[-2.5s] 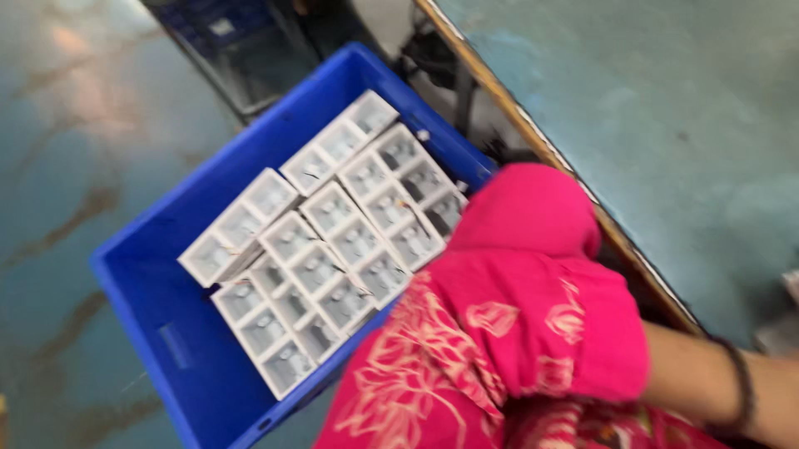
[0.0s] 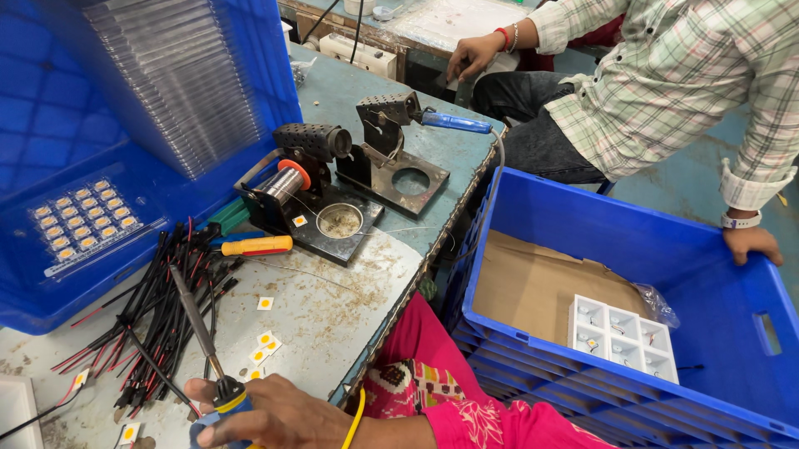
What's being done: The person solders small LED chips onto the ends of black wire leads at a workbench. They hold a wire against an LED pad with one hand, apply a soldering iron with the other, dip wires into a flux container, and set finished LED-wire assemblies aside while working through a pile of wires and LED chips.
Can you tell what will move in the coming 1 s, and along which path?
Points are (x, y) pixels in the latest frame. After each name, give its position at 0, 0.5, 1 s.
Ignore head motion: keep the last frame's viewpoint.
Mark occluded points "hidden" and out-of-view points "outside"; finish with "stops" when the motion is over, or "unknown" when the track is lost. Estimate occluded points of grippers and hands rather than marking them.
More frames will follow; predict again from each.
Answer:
blue and yellow soldering iron: (226, 389) (222, 398) (242, 385)

